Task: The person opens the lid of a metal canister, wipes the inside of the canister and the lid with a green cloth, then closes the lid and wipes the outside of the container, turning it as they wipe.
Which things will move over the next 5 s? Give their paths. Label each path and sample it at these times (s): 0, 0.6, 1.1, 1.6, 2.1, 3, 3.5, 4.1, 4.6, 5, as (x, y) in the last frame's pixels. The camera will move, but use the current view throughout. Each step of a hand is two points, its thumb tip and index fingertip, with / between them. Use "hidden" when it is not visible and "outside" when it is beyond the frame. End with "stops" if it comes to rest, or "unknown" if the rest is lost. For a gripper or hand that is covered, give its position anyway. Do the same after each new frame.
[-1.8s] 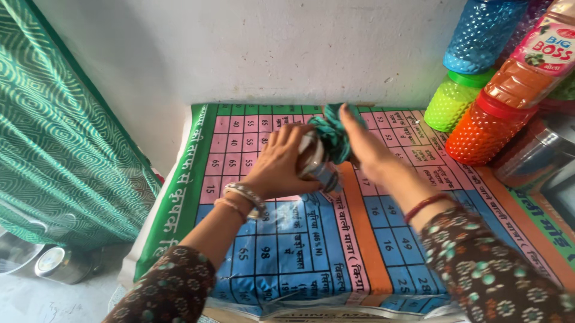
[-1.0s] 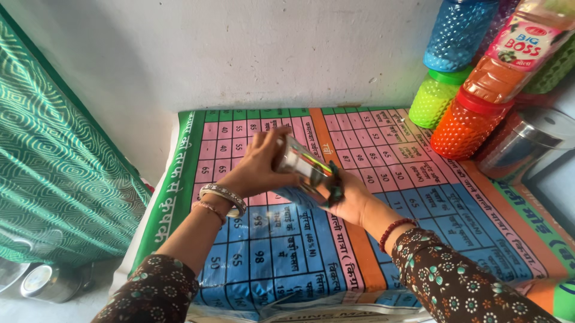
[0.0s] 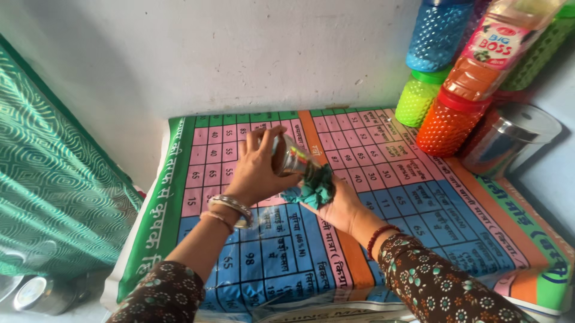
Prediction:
steel canister with green sticker: (295, 160) (282, 170) (293, 175) (302, 167) (279, 177) (289, 184) (289, 177) (294, 176) (292, 172) (298, 184)
green cloth: (313, 187) (316, 191) (330, 164) (325, 136) (287, 143) (289, 157) (291, 149) (294, 149) (298, 167) (325, 160)
left hand: (299, 180)/(283, 125) (281, 194)/(278, 139) (294, 200)/(288, 144) (309, 195)/(289, 122) (295, 201)/(288, 133) (302, 190)/(279, 121) (276, 156)/(288, 132) (276, 152)/(281, 150) (277, 174)/(280, 163) (306, 169)/(322, 153)
right hand: (323, 170)/(308, 173) (318, 173)/(308, 175) (333, 156)/(324, 158) (319, 135)/(309, 142) (282, 157)/(288, 118) (292, 165)/(284, 140) (280, 180)/(301, 122) (284, 189)/(305, 116) (284, 193)/(301, 131) (293, 197)/(291, 171)

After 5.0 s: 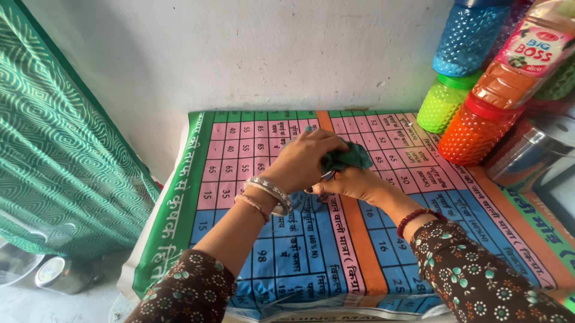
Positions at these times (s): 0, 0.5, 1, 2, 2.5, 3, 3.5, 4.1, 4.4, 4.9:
steel canister with green sticker: (316, 181) (308, 173) (308, 175) (308, 168) (301, 170) (300, 127) (322, 115) (323, 122) (308, 126) (308, 169)
green cloth: (346, 158) (313, 150) (334, 182) (303, 151) (280, 180) (284, 169) (282, 154) (285, 165) (279, 162) (288, 140)
left hand: (326, 166)/(344, 151) (292, 154)/(296, 143) (323, 175)/(314, 169) (288, 148)/(291, 121) (277, 159)/(279, 163) (275, 146)/(287, 147) (275, 142)/(280, 133) (283, 148)/(286, 143) (275, 136)/(278, 133) (290, 128)/(290, 125)
right hand: (311, 193)/(310, 167) (310, 190)/(314, 146) (309, 189)/(314, 144) (308, 192)/(318, 136) (297, 193)/(299, 133) (304, 126)/(333, 95) (328, 104)/(355, 90) (338, 111)/(356, 95) (317, 115)/(347, 93) (301, 180)/(314, 134)

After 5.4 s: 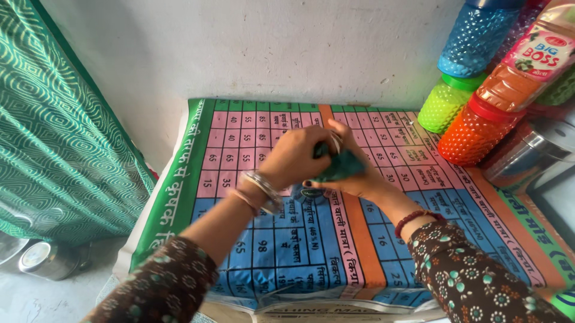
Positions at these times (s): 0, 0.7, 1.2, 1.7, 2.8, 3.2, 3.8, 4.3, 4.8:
steel canister with green sticker: (314, 170) (347, 183) (338, 174) (354, 162) (322, 116) (363, 42) (346, 34) (233, 72) (229, 67)
green cloth: (338, 164) (339, 183) (338, 158) (303, 174) (277, 102) (274, 129) (281, 169) (268, 216) (268, 216)
left hand: (329, 153)/(331, 146) (340, 179)/(344, 173) (327, 149)/(333, 144) (299, 172)/(305, 169) (268, 112)/(279, 120) (274, 120)/(291, 129) (289, 163)/(294, 171) (248, 144)/(218, 109) (235, 128)/(219, 113)
right hand: (311, 186)/(326, 122) (319, 195)/(315, 158) (318, 196)/(311, 170) (317, 195)/(314, 149) (286, 179)/(324, 116) (307, 124)/(356, 87) (308, 139)/(342, 103) (247, 134)/(267, 102) (239, 136)/(244, 110)

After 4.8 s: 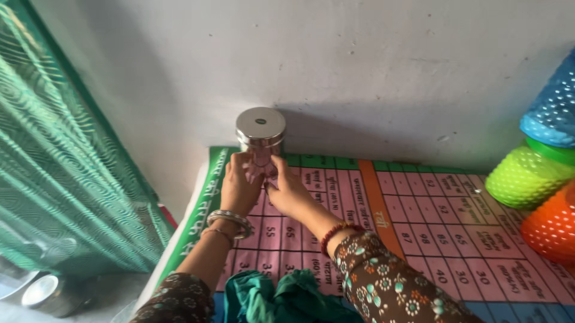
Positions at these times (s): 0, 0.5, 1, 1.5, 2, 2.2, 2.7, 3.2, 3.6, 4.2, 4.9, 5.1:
steel canister with green sticker: (261, 139) (246, 163) stops
green cloth: (283, 298) (283, 298) (283, 298) (283, 298) (283, 298) (283, 298) (283, 298) (283, 298) (263, 282) (276, 257) (341, 216) (357, 213)
left hand: (263, 173)/(246, 155) (376, 209)/(357, 179) outside outside outside outside (457, 310)/(473, 227) (294, 278)/(334, 215) (290, 254)/(318, 213) (267, 278)/(286, 253) (323, 219)/(344, 204) (341, 230)/(350, 217)
right hand: (266, 185)/(274, 154) (375, 243)/(377, 211) outside outside outside outside (468, 318)/(487, 231) outside/(346, 247) outside/(306, 319) outside/(287, 307) (378, 252)/(368, 235) (363, 260)/(367, 238)

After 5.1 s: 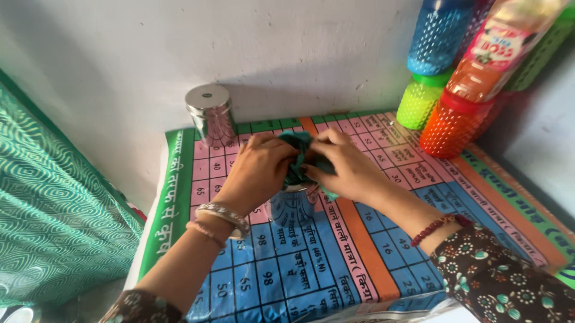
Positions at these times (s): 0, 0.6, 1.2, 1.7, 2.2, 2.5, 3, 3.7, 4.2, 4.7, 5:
wide steel canister: (293, 193) (287, 195) (286, 214) (288, 200) (295, 192) (281, 202) (290, 198) (276, 209) (279, 206) (280, 209) (285, 211)
green cloth: (302, 159) (290, 154) (283, 158) (288, 167) (270, 158) (292, 167) (284, 163) (273, 167) (264, 166) (279, 172) (262, 167)
left hand: (289, 160)/(294, 151) (284, 144)/(281, 145) (291, 181)/(277, 185) (268, 166)/(271, 149) (288, 187)/(290, 170) (275, 158)/(274, 147) (271, 185)/(273, 180) (245, 158)/(262, 159) (229, 172)/(244, 168) (244, 189)/(256, 194) (238, 161)/(248, 168)
right hand: (306, 172)/(305, 157) (281, 167)/(292, 141) (294, 202)/(300, 186) (299, 184)/(286, 150) (307, 176)/(295, 148) (297, 192)/(298, 167) (294, 171)/(290, 162) (273, 191)/(284, 158) (284, 177)/(282, 167) (284, 178)/(283, 173) (286, 176)/(282, 173)

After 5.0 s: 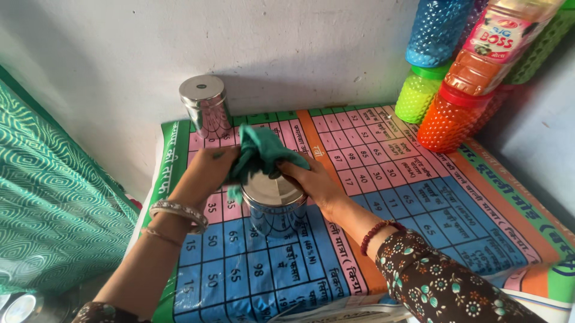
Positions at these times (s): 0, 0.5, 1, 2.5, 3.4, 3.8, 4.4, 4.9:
green cloth: (261, 154) (247, 166) (317, 151) (303, 136) (303, 159) (281, 143) (257, 155) (282, 154)
left hand: (235, 149)/(246, 156) (243, 165)/(228, 172) (299, 155)/(294, 132) (264, 148)/(267, 149) (271, 153)/(272, 152) (279, 156)/(273, 141) (251, 181)/(249, 180) (261, 154)/(274, 159)
right hand: (283, 164)/(280, 161) (286, 171)/(290, 174) (324, 150)/(319, 144) (290, 159)/(280, 167) (289, 175)/(288, 161) (291, 176)/(292, 196) (286, 172)/(282, 188) (293, 173)/(284, 186)

